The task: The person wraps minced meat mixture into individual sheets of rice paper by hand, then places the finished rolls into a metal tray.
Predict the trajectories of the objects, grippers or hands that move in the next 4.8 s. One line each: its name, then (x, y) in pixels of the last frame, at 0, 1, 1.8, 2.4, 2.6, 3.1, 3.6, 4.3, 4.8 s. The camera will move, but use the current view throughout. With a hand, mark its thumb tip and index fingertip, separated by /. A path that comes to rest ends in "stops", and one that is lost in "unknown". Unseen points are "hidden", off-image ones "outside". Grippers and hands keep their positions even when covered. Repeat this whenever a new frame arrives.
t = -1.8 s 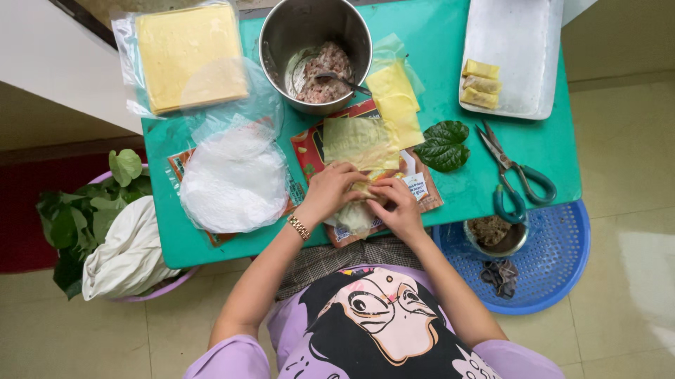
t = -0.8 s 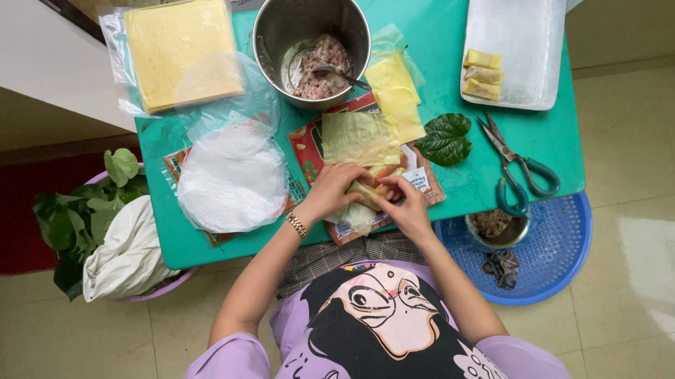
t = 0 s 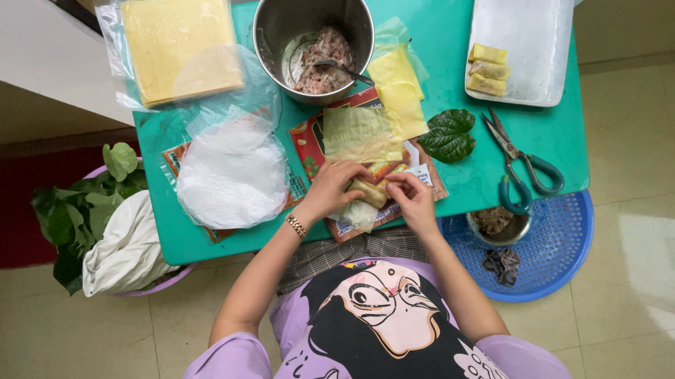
left hand: (364, 198)/(367, 179) (364, 198)/(368, 180) (360, 197)/(357, 196) (355, 200)/(359, 190) (356, 198)/(359, 189) (360, 203)/(363, 191) (359, 204)/(364, 190) (361, 205)/(360, 198) (352, 214)/(356, 186)
right hand: (390, 186)/(387, 179) (392, 192)/(397, 179) (383, 199)/(385, 189) (375, 202)/(378, 191) (374, 204)/(375, 191) (373, 207)/(374, 193) (371, 205)/(373, 191) (370, 214)/(370, 199) (374, 207)/(372, 196)

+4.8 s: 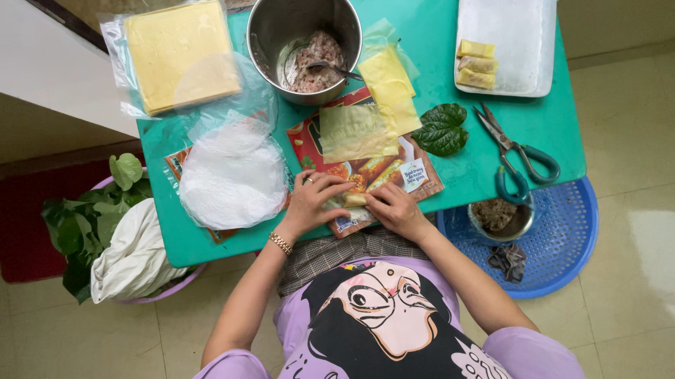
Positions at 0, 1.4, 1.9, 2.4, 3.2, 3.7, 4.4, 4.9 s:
yellow spring roll: (355, 199) (358, 214) (376, 195) (448, 124) (477, 39) stops
translucent yellow rice paper sheet: (356, 133) (356, 133) (356, 133) (356, 133) (356, 133) (356, 133) (345, 138) (340, 138)
left hand: (347, 214)/(350, 186) (357, 228)/(349, 209) (374, 210)/(364, 198) (435, 173)/(427, 150) (394, 185)/(394, 177) (351, 170)/(348, 162) (363, 148)/(360, 141) (364, 142)/(363, 143)
right hand: (370, 207)/(366, 195) (367, 223)/(371, 212) (383, 200)/(383, 188) (457, 122)/(451, 116) (471, 31)/(469, 28) (476, 36)/(475, 31) (384, 140)/(381, 127) (378, 144)/(373, 135)

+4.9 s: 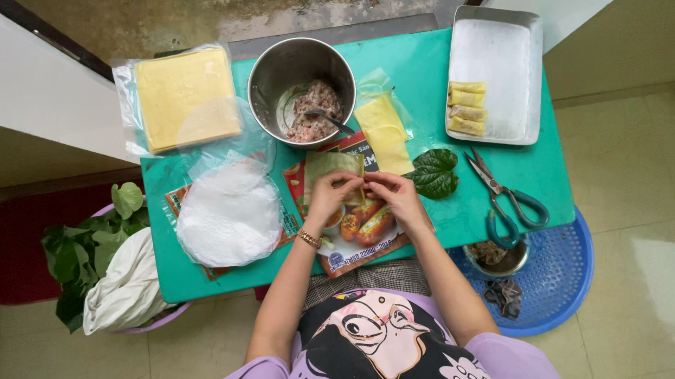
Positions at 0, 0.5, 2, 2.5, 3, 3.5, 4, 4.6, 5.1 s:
translucent yellow rice paper sheet: (335, 177) (336, 177) (337, 176) (343, 179) (347, 183) (366, 200) (373, 197) (363, 200) (364, 196)
left hand: (358, 181)/(358, 181) (357, 179)/(357, 177) (353, 181)/(353, 182) (349, 182)/(345, 179) (356, 197)/(353, 196) (346, 192)/(348, 193) (343, 198)/(334, 176) (335, 219)/(327, 198) (335, 214)/(337, 203)
right hand: (372, 185)/(367, 175) (370, 182)/(367, 175) (372, 189)/(372, 176) (374, 191)/(374, 174) (371, 196)/(373, 177) (388, 205)/(384, 182) (402, 184)/(393, 166) (402, 181)/(409, 165) (350, 215)/(347, 209)

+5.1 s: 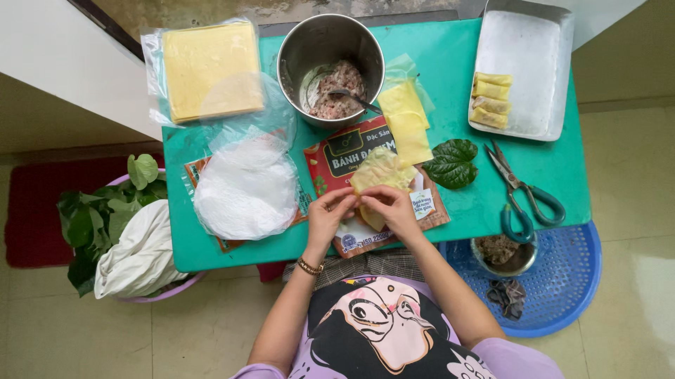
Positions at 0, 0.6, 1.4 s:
translucent yellow rice paper sheet: (381, 182) (379, 182) (365, 192)
left hand: (351, 198)/(352, 188) (351, 198)/(352, 189) (328, 196)/(332, 195)
right hand: (366, 200)/(362, 194) (364, 192)/(362, 194) (401, 177)/(397, 176)

